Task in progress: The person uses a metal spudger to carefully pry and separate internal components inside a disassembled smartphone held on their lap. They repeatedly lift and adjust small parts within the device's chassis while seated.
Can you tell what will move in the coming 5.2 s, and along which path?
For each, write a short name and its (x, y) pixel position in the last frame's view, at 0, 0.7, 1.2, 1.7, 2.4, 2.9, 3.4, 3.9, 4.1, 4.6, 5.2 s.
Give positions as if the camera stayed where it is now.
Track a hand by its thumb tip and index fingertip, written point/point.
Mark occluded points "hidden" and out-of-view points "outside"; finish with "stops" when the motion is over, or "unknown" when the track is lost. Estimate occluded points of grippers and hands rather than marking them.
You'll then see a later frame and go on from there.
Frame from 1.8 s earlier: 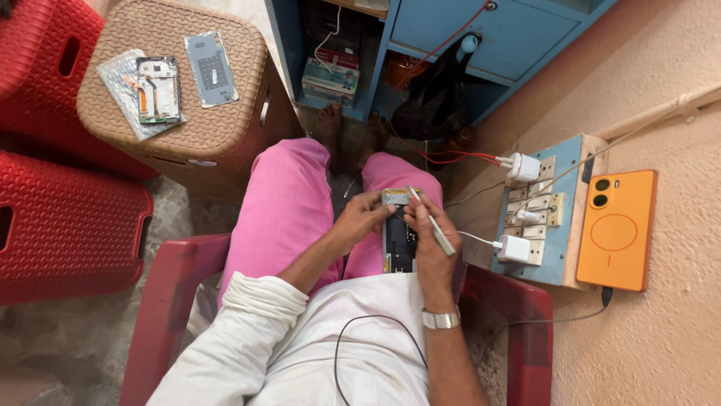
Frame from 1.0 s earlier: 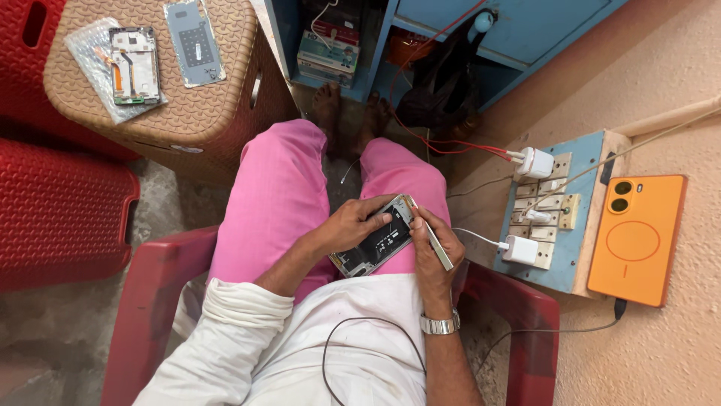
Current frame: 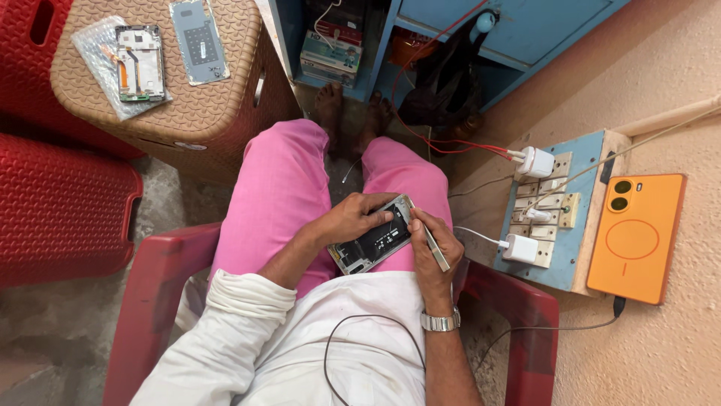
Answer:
opened smartphone chassis with black interior: (375, 237) (387, 220) (395, 217) (399, 218) (398, 210) (405, 206) (406, 203) (419, 207) (430, 212) (447, 214) (452, 210)
flat metal spudger: (430, 239) (441, 218) (448, 218) (448, 221) (446, 213) (462, 209) (458, 203) (472, 210) (484, 214) (483, 208) (500, 210)
left hand: (391, 215)/(402, 194) (404, 200)/(413, 178) (414, 197)/(426, 177) (418, 198)/(429, 177) (417, 189)/(427, 172) (424, 187)/(435, 171) (424, 183)/(433, 168) (439, 188)/(449, 172) (445, 192)/(452, 176) (455, 168)/(457, 171) (460, 195)/(455, 185)
right hand: (415, 220)/(415, 208) (429, 201)/(429, 189) (435, 201)/(435, 188) (437, 203)/(436, 190) (434, 196)/(435, 182) (450, 191)/(450, 178) (447, 189)/(446, 177) (459, 195)/(459, 184) (472, 197)/(472, 187) (472, 197)/(470, 183) (488, 197)/(489, 186)

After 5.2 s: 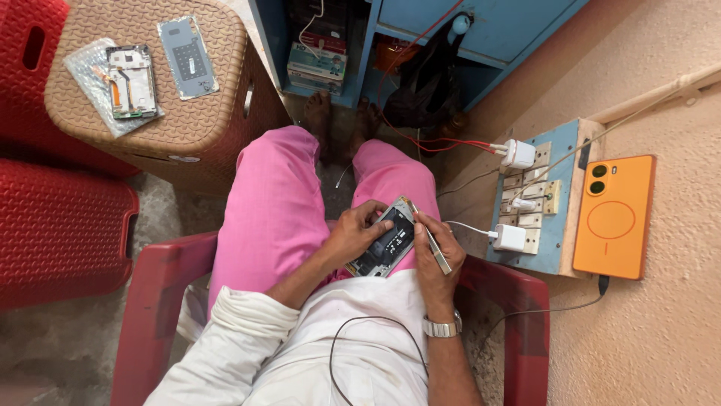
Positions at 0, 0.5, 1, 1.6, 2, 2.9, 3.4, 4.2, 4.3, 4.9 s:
opened smartphone chassis with black interior: (385, 239) (382, 236) (384, 235) (382, 235) (382, 236) (378, 230) (374, 229) stops
flat metal spudger: (431, 240) (429, 238) (432, 236) (427, 236) (428, 237) (423, 230) (417, 229) stops
right hand: (417, 226)/(418, 213) (414, 225)/(413, 213) (420, 223)/(419, 212) (414, 223)/(413, 213) (416, 222)/(415, 212) (409, 218)/(408, 207) (402, 218)/(402, 207) (400, 220)/(401, 209) (406, 218)/(404, 207) (399, 221)/(398, 209)

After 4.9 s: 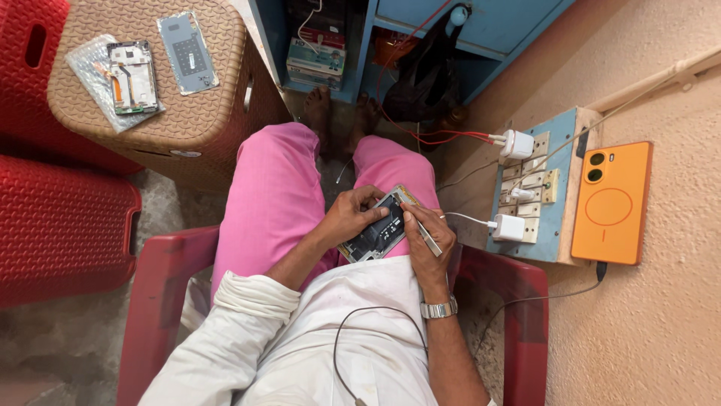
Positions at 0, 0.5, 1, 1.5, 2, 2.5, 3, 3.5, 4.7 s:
opened smartphone chassis with black interior: (377, 228) (381, 231) (377, 230) (374, 229) (371, 229) (369, 229) (368, 229) (363, 228) (357, 229)
flat metal spudger: (420, 226) (426, 229) (419, 229) (414, 229) (413, 229) (410, 230) (408, 228) (406, 229) (397, 229)
left hand: (390, 210)/(389, 198) (394, 212)/(393, 201) (389, 212)/(390, 199) (385, 210)/(385, 199) (383, 211)/(384, 201) (380, 212)/(380, 200) (378, 212)/(378, 201) (374, 211)/(372, 201) (368, 211)/(367, 202)
right hand: (406, 215)/(405, 202) (411, 214)/(411, 203) (404, 216)/(403, 206) (400, 217)/(399, 206) (399, 215)/(399, 204) (397, 216)/(396, 204) (395, 214)/(394, 202) (395, 214)/(395, 203) (382, 217)/(381, 204)

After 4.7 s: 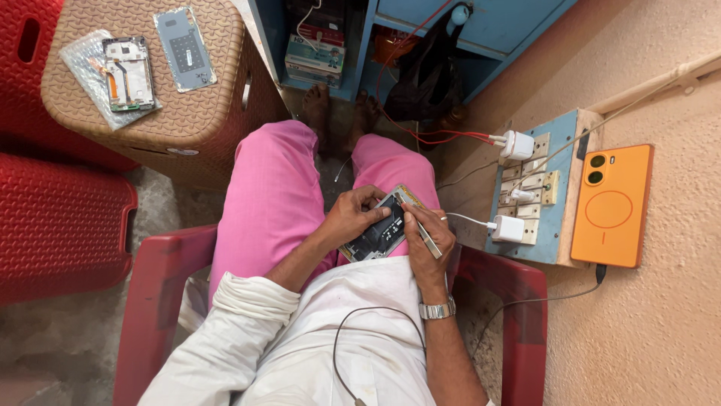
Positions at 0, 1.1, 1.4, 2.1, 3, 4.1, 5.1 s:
opened smartphone chassis with black interior: (379, 228) (348, 157) (388, 212) (397, 234) (390, 232) (386, 237) (380, 236)
flat metal spudger: (421, 228) (490, 232) (462, 233) (417, 226) (398, 227) stops
left hand: (390, 210)/(388, 200) (335, 167)/(344, 160) (378, 196)/(377, 180) (383, 198)/(396, 196) (376, 200)/(387, 196) (372, 204)/(380, 205) (369, 185)/(375, 196)
right hand: (406, 216)/(405, 203) (495, 218)/(492, 195) (452, 222)/(458, 198) (404, 212)/(407, 198) (387, 213)/(388, 200) stops

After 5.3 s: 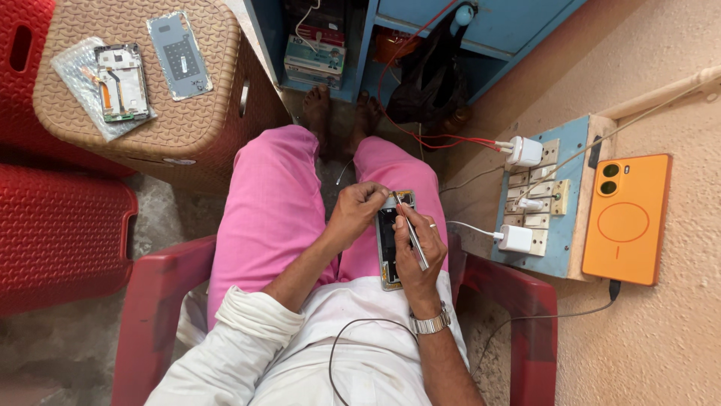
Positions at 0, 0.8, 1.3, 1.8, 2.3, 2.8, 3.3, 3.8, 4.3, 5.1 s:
opened smartphone chassis with black interior: (397, 239) (390, 239) (390, 237) (391, 236) (392, 233) (391, 232) (400, 233) (400, 231) (401, 230) (399, 224)
flat metal spudger: (411, 232) (401, 233) (396, 234) (395, 233) (405, 226) (420, 224) (430, 221) (426, 220) (418, 217) (410, 218)
left hand: (385, 188)/(392, 196) (379, 188)/(389, 193) (378, 186)/(388, 191) (379, 185)/(389, 188) (382, 180)/(393, 184) (387, 182)/(382, 180) (388, 185)/(388, 176) (393, 171)/(388, 168) (394, 182)/(405, 178) (389, 177)/(400, 175)
right hand: (400, 218)/(402, 205) (390, 220)/(391, 205) (386, 218)/(387, 204) (387, 216)/(390, 202) (393, 211)/(397, 197) (407, 206)/(412, 194) (418, 205)/(421, 193) (413, 203)/(417, 192) (405, 206)/(409, 191) (398, 206)/(400, 191)

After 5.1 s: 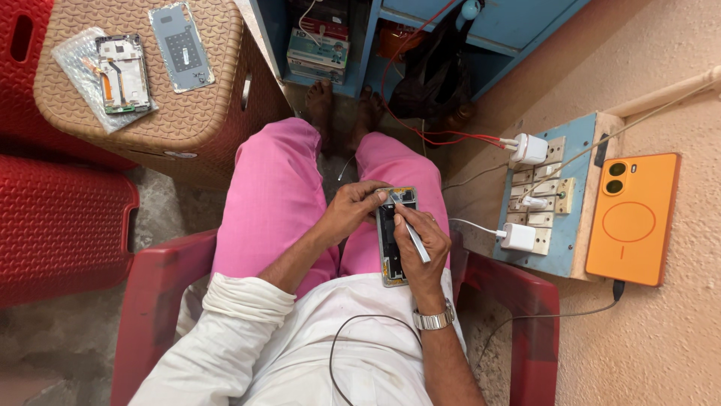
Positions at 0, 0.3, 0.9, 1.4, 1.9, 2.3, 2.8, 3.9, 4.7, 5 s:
opened smartphone chassis with black interior: (399, 236) (396, 237) (394, 241) (392, 241) (390, 243) (386, 242) (385, 241) (381, 233) stops
flat metal spudger: (410, 231) (408, 233) (408, 239) (422, 234) (416, 231) (412, 227) (410, 224) (410, 218) (405, 217) (413, 212)
left hand: (389, 188)/(400, 186) (386, 191)/(397, 188) (384, 195)/(396, 189) (383, 196)/(394, 190) (382, 196)/(395, 192) (380, 193)/(392, 190) (377, 194)/(390, 191) (375, 184)/(389, 183) stops
right hand: (398, 218)/(399, 203) (394, 220)/(397, 205) (395, 223)/(398, 207) (411, 216)/(408, 204) (404, 214)/(401, 205) (401, 212)/(397, 203) (399, 210)/(393, 202) (397, 202)/(394, 194) (391, 202)/(387, 193) (405, 198)/(398, 189)

